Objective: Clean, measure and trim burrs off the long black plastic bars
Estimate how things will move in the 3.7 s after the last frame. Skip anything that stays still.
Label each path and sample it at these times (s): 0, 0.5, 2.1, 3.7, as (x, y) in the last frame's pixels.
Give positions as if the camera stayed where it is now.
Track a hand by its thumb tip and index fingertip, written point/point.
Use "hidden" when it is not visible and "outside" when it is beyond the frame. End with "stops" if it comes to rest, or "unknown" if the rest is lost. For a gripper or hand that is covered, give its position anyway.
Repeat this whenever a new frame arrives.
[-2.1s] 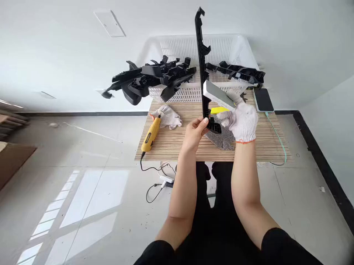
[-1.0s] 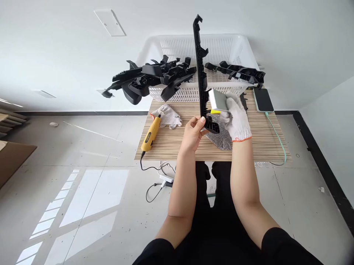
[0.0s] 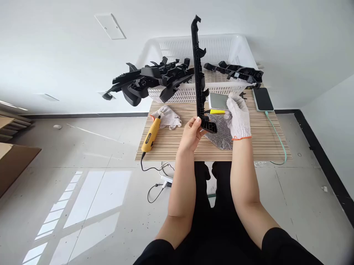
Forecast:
long black plastic bar: (198, 74) (197, 70) (204, 66) hidden
grey sanding block: (219, 102) (205, 105) (248, 111) (262, 116)
yellow rotary tool: (151, 135) (151, 135) (151, 135) (198, 94)
left hand: (199, 117)/(202, 120) (199, 117)/(203, 119) (216, 120)/(204, 118) (199, 102)/(191, 91)
right hand: (226, 98)/(228, 97) (214, 102)/(217, 100) (249, 108)/(249, 104) unknown

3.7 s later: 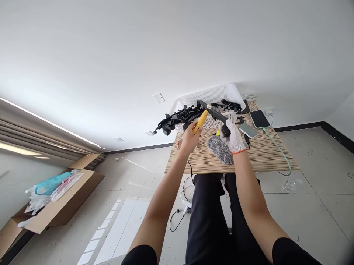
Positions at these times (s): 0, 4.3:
yellow rotary tool: (200, 123) (195, 100)
left hand: (201, 127)/(197, 122) (195, 102)/(192, 98)

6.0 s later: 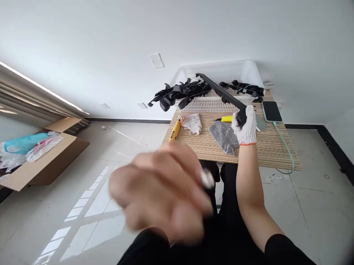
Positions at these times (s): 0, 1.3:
long black plastic bar: (223, 93) (209, 100)
left hand: (169, 146)/(184, 128) (211, 120)/(219, 117)
right hand: (249, 105)/(240, 110) (224, 127)/(226, 128)

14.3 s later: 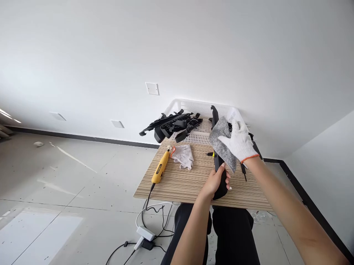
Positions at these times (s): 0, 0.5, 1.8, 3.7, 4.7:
long black plastic bar: (218, 156) (215, 155) (213, 145) (219, 135) (230, 134)
grey cleaning cloth: (222, 141) (216, 136) (214, 130) (226, 157) (228, 165)
left hand: (225, 162)/(229, 177) (225, 162)/(226, 175) (222, 166)/(228, 169) (228, 170)/(224, 181) (218, 162)/(216, 169)
right hand: (222, 132)/(232, 120) (209, 149)/(215, 134) (209, 142)/(215, 129) (225, 156)/(222, 150) (224, 161)/(223, 155)

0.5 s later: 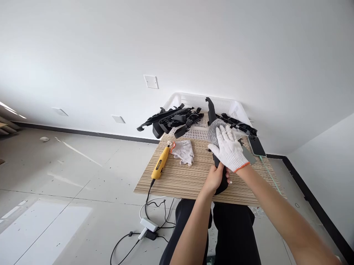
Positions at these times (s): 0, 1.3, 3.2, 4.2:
long black plastic bar: (216, 151) (214, 141) (220, 130) (231, 129)
grey cleaning cloth: (217, 131) (215, 125) (227, 154) (229, 161)
left hand: (226, 158)/(227, 172) (223, 162)/(229, 166) (229, 167)/(224, 178) (219, 159)/(217, 166)
right hand: (209, 145)/(216, 129) (209, 138)/(216, 124) (226, 152)/(223, 146) (225, 157)/(224, 151)

